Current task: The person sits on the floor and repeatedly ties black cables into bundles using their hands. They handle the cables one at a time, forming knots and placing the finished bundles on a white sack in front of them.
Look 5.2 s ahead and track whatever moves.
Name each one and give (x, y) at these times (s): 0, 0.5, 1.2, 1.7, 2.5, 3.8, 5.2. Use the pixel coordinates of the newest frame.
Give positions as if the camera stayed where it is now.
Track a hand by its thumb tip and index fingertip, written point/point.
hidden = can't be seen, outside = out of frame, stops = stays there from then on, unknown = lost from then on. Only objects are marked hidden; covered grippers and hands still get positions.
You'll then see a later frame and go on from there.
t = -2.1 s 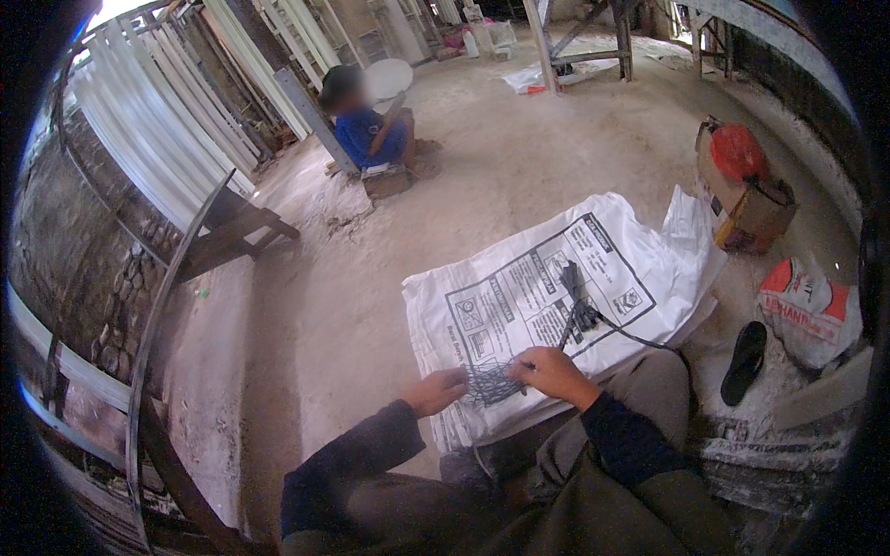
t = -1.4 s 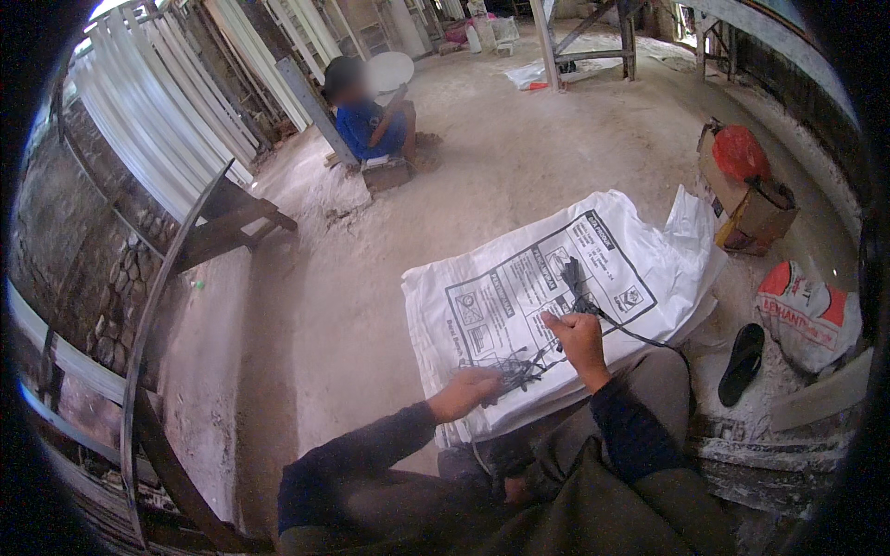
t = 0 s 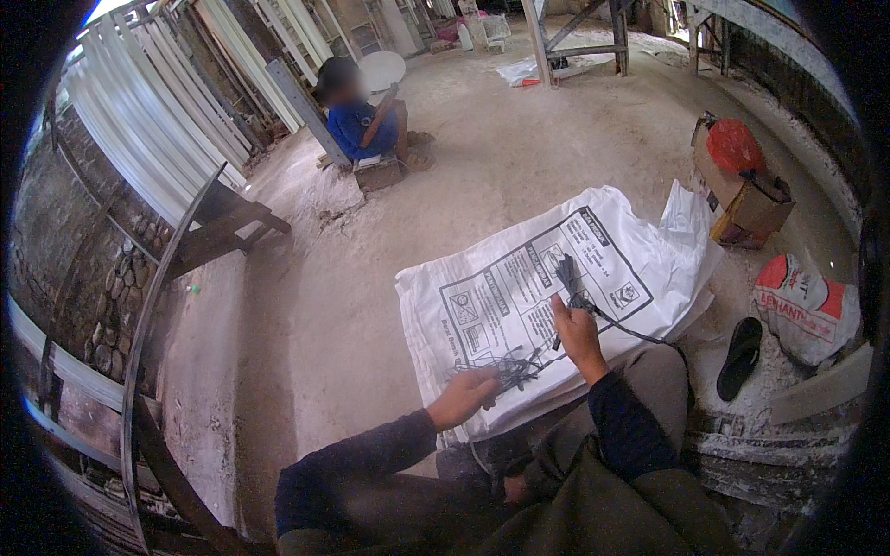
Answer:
pile of thin black strands: (498, 370) (487, 372) (486, 376) (474, 377) stops
tied bundle of black strips: (573, 289) (573, 289) (573, 289) (573, 289) (572, 298) (517, 350) (505, 325)
long flat black strip: (634, 332) (634, 332) (634, 332) (634, 332) (636, 335) (533, 413) (519, 372)
left hand: (496, 380)/(493, 394) (512, 392)/(506, 403) (457, 366)/(459, 379) (443, 368)/(437, 379) (455, 376)/(452, 384) (527, 388)/(529, 380) (512, 337)/(521, 338)
right hand: (554, 299)/(566, 330) (542, 308)/(557, 327) (521, 341)/(537, 352) (508, 369)/(518, 364) (574, 331)/(580, 324) (532, 364)/(531, 350) (526, 375)/(528, 362)

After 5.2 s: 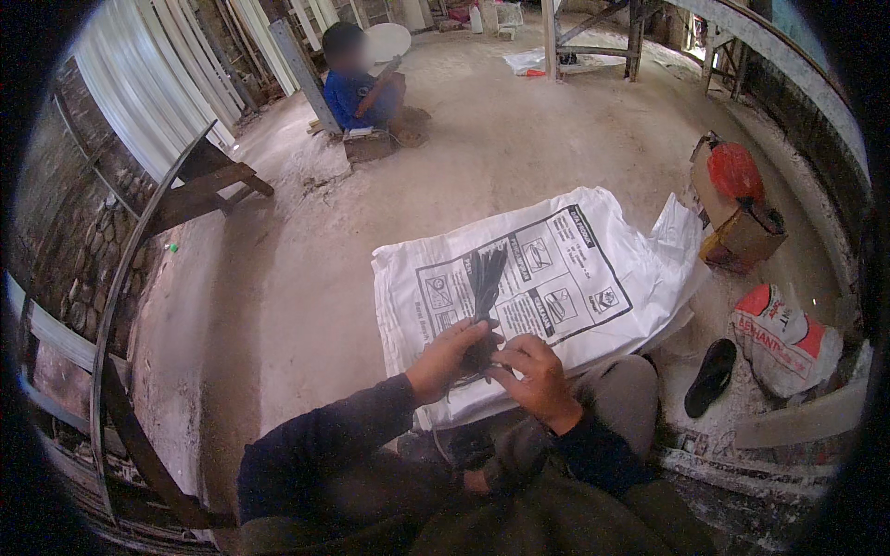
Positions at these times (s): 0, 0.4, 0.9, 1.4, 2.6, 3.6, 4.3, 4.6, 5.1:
tied bundle of black strips: (481, 317) (463, 308) (530, 285) (590, 293) stops
long flat black strip: (491, 370) (484, 363) (589, 293) (540, 322) (499, 341) (510, 346) stops
left hand: (487, 332)/(495, 332) (467, 301)/(474, 308) (517, 275)/(532, 278) (526, 341)/(530, 335) (497, 353)/(504, 354) (513, 368)/(504, 363) (505, 353)/(507, 352) (506, 359)/(505, 358) (502, 360)/(499, 351)
right hand: (497, 372)/(501, 359) (492, 390)/(498, 385) (585, 313)/(582, 299) (530, 343)/(541, 337) (515, 369)/(516, 355) (516, 359)/(522, 363) (513, 358)/(519, 360) (518, 349)/(522, 355) (518, 351)/(524, 356)

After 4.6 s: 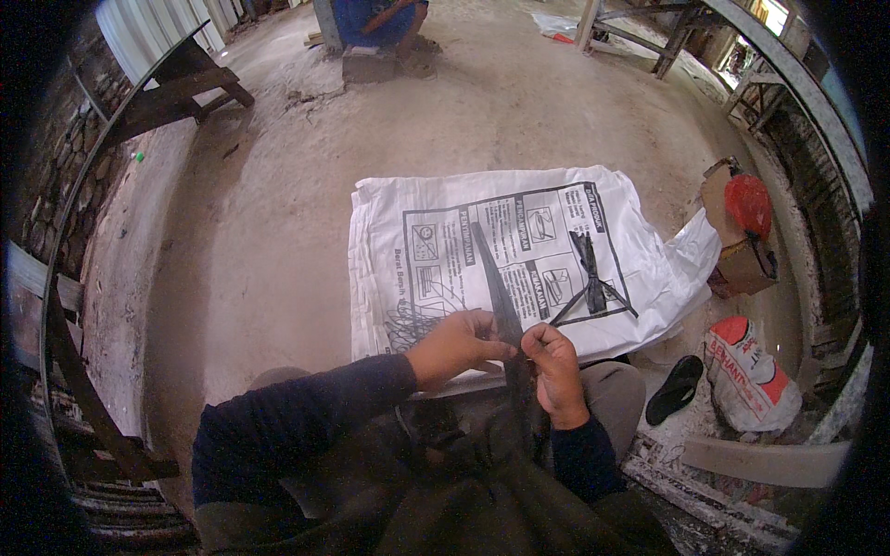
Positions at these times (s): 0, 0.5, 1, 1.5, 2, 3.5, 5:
long flat black strip: (509, 331) (513, 330) (516, 327) (511, 327) (512, 328) (508, 328) (455, 271)
left hand: (511, 348)/(507, 344) (503, 347)/(499, 334) (500, 333)/(499, 333) (500, 324)/(499, 333) (503, 326)/(500, 333) (505, 351)/(503, 343) (462, 275)/(465, 270)
right hand: (523, 337)/(524, 343) (522, 339)/(525, 344) (527, 333)/(529, 340) (519, 339)/(522, 340) (520, 344)/(522, 346) (512, 350)/(521, 349) (545, 321)/(553, 309)

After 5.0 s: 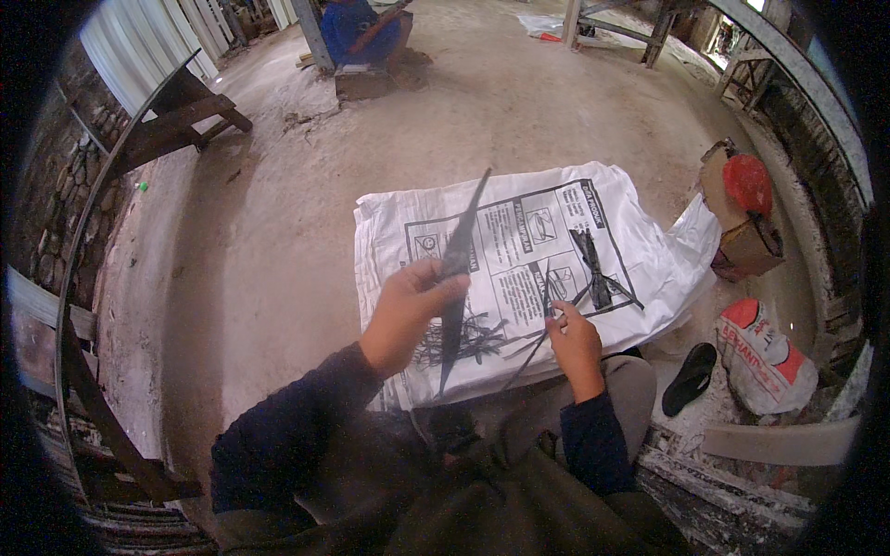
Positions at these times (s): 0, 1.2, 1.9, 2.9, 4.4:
long flat black strip: (455, 278) (511, 329) (496, 315) (476, 292) (508, 329)
thin black strand: (548, 327) (543, 309) stops
thin black strand: hidden hidden (525, 331) (540, 321) (545, 306)
left hand: (461, 282)/(465, 276) (504, 353)/(497, 346) (492, 325)/(497, 326) (475, 303)/(476, 307) (497, 357)/(488, 354)
right hand: (551, 321)/(559, 308) (511, 351)/(521, 351) (526, 344)/(532, 339) (535, 326)/(541, 318) (507, 356)/(520, 354)

